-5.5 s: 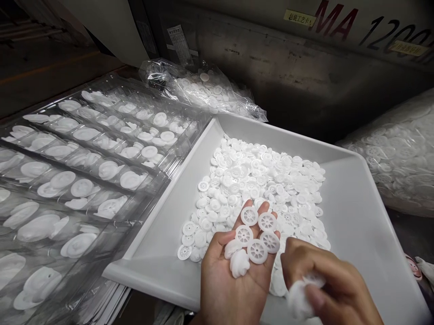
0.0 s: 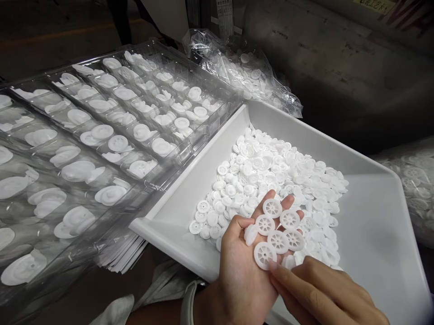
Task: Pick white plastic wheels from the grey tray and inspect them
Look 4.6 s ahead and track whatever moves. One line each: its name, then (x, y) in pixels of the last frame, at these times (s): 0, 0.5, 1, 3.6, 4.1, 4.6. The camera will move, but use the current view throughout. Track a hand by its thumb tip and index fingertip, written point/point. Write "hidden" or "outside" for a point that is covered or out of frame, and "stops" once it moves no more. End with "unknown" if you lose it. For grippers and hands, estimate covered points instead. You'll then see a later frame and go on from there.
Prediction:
handful of white plastic wheels: (275, 233) (276, 233) (281, 240) (271, 227) (283, 235) hidden
left hand: (256, 214)/(272, 194) (256, 213)/(271, 195) (269, 222)/(287, 203) (254, 210)/(277, 197) (262, 210)/(283, 193) (382, 316)/outside

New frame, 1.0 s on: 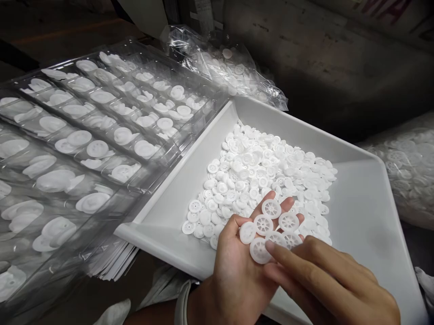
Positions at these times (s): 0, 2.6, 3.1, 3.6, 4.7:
handful of white plastic wheels: (270, 232) (260, 221) (270, 227) hidden (315, 261)
left hand: (257, 216)/(274, 196) (242, 206)/(264, 191) (250, 205)/(269, 186) (357, 295)/outside (301, 233)/(287, 203)

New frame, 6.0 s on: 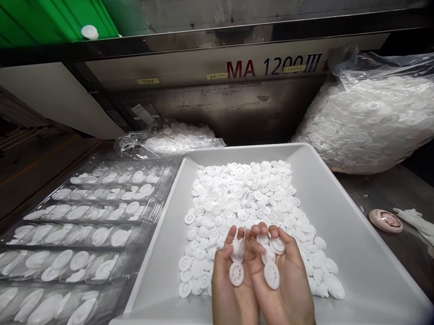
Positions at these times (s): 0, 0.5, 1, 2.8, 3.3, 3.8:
handful of white plastic wheels: (255, 259) (241, 261) (243, 264) (244, 258) stops
left hand: (234, 240)/(233, 228) (237, 242)/(238, 235) (239, 240)/(241, 231) (231, 244)/(243, 226) (229, 244)/(240, 225) (228, 244)/(238, 226)
right hand: (275, 230)/(276, 238) (268, 246)/(255, 261) (255, 264)/(248, 252) unknown

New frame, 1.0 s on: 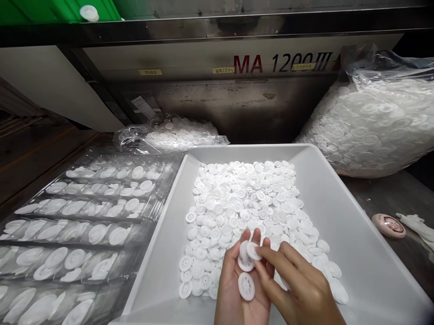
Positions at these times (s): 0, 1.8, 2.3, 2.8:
left hand: (244, 242)/(245, 232) (235, 245)/(247, 227) stops

